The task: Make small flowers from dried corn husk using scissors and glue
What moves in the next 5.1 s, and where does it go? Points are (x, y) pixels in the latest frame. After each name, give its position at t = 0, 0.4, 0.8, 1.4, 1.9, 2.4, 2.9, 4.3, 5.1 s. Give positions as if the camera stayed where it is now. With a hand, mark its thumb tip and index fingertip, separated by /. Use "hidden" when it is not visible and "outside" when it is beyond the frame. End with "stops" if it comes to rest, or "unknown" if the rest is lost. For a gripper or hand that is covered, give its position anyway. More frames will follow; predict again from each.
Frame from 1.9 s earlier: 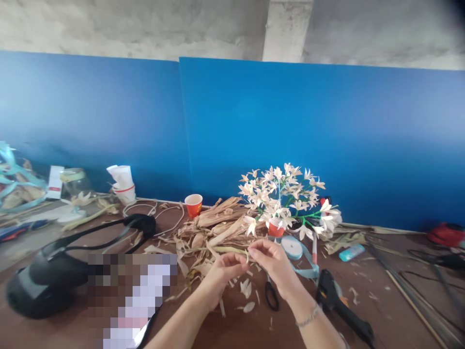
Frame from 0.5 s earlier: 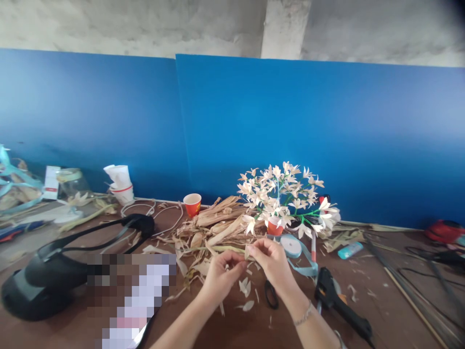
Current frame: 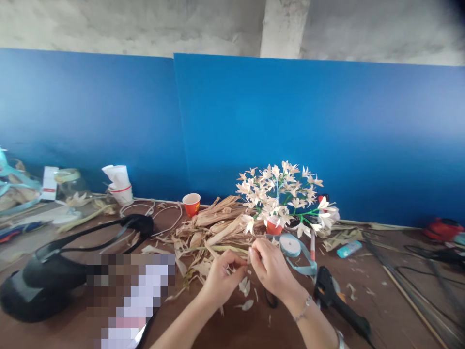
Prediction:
black hot glue gun: (333, 298) (333, 298) (333, 298) (326, 291) (327, 280) (267, 280) (266, 281) (294, 287) (326, 294)
small corn husk flower: (248, 259) (248, 259) (250, 255) (242, 246) (242, 246) (242, 247) (244, 249) (245, 249) (239, 243)
left hand: (245, 267)/(247, 270) (245, 269)/(250, 272) (245, 266)/(247, 266) (244, 256)/(244, 261) (244, 257)/(244, 262) (244, 257)/(244, 263) (247, 259)/(247, 264) (245, 257)/(244, 262) (241, 252)/(241, 256)
right hand: (254, 249)/(254, 260) (253, 249)/(255, 261) (253, 247)/(257, 257) (341, 308)/(335, 292) (333, 294)/(328, 282) (272, 282)/(268, 282) (272, 284)/(269, 284) (293, 299)/(289, 288) (263, 284)/(257, 285)

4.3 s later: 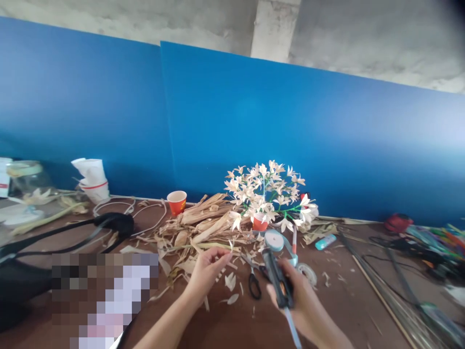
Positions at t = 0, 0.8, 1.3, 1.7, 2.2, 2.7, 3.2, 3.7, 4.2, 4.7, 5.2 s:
black hot glue gun: (278, 278) (305, 282) (305, 282) (305, 282) (305, 282) (305, 282) (305, 282) (296, 270) (303, 276) (253, 272) (248, 272)
small corn husk flower: (232, 245) (226, 239) (225, 238) (230, 242) (230, 243) (231, 245) (231, 245) (229, 237) stops
corn husk petal: (229, 279) (229, 279) (229, 279) (235, 246) (232, 246) hidden hidden hidden hidden hidden hidden
left hand: (232, 253)/(231, 258) (228, 249)/(228, 253) (226, 247)/(227, 252) (229, 250)/(229, 256) (230, 252)/(229, 256) (230, 252)/(231, 256) (229, 254)/(230, 257) (225, 246)/(226, 252) (228, 248)/(228, 253) stops
right hand: (276, 290)/(273, 280) (248, 278)/(243, 280) (236, 277)/(232, 281) (238, 245)/(237, 247) (238, 245)/(236, 249) (238, 246)/(234, 250) (238, 247)/(233, 251) (288, 262)/(292, 258) (313, 290)/(310, 281) (257, 274)/(255, 276) (250, 274)/(249, 275)

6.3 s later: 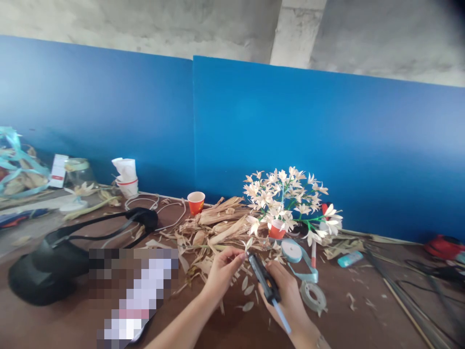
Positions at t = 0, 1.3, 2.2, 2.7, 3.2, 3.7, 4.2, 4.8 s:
black hot glue gun: (264, 279) hidden (319, 304) stops
small corn husk flower: (248, 244) (253, 257) (242, 241) (241, 240) (244, 242) stops
corn husk petal: (249, 290) (249, 290) (249, 290) (244, 285) (246, 251) (248, 247) (247, 248) hidden
left hand: (245, 254)/(246, 258) (246, 261)/(248, 264) (238, 249)/(239, 252) (237, 249)/(239, 252) (241, 250)/(240, 255) stops

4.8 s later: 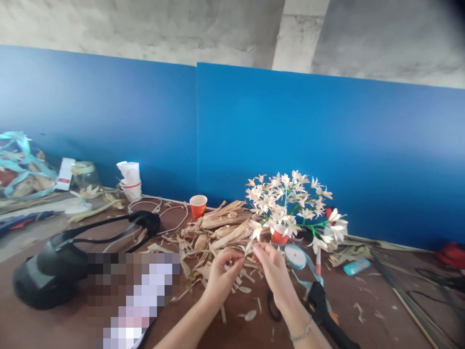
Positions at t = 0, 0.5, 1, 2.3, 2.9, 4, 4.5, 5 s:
black hot glue gun: (324, 314) (324, 314) (324, 314) (324, 314) (324, 314) hidden (322, 306) (268, 291)
small corn husk flower: (248, 249) (250, 256) (249, 257) (247, 259) (245, 256) (247, 249) stops
right hand: (255, 246)/(253, 252) (255, 254)/(253, 254) (253, 254)/(251, 254) (252, 256)/(250, 256) (252, 251)/(255, 263) (274, 255)/(277, 268) (337, 326)/(329, 306) (275, 291)/(272, 292)

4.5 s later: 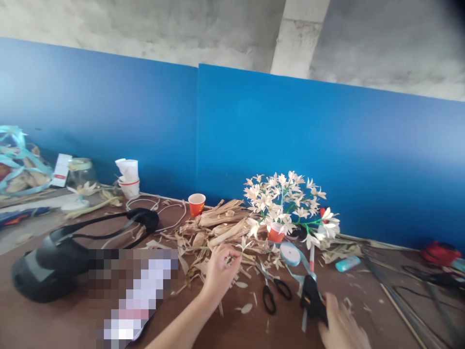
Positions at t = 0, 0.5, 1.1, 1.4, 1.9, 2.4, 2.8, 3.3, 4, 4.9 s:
black hot glue gun: (314, 301) (264, 284) (261, 281) (261, 280) (260, 283) (277, 316) (314, 305) (319, 310) stops
corn husk petal: (246, 308) (246, 308) (246, 308) (246, 308) (246, 308) (246, 308) (246, 308) (246, 284) (246, 254) (245, 249)
right hand: (328, 318)/(321, 300) (270, 285)/(268, 285) (266, 284)/(266, 285) (266, 283)/(267, 284) (265, 286)/(265, 288) (282, 333)/(279, 319) (329, 331)/(325, 307) (252, 305)/(243, 303) (249, 254)/(250, 256) (247, 250)/(246, 253)

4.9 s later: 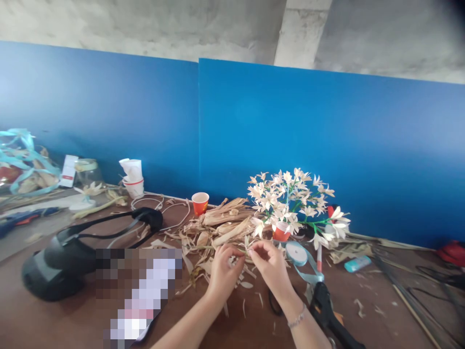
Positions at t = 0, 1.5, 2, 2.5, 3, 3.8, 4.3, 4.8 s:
left hand: (241, 257)/(243, 259) (243, 257)/(245, 259) (242, 257)/(246, 259) (241, 256)/(244, 258) (237, 253)/(240, 254) (240, 257)/(243, 248) (245, 256)/(243, 254) (246, 256)/(241, 256)
right hand: (251, 251)/(251, 253) (254, 249)/(250, 249) (254, 249)/(250, 249) (253, 251)/(256, 243) (245, 253)/(245, 253) (249, 252)/(247, 254) (247, 258)/(243, 260) (248, 258)/(242, 259)

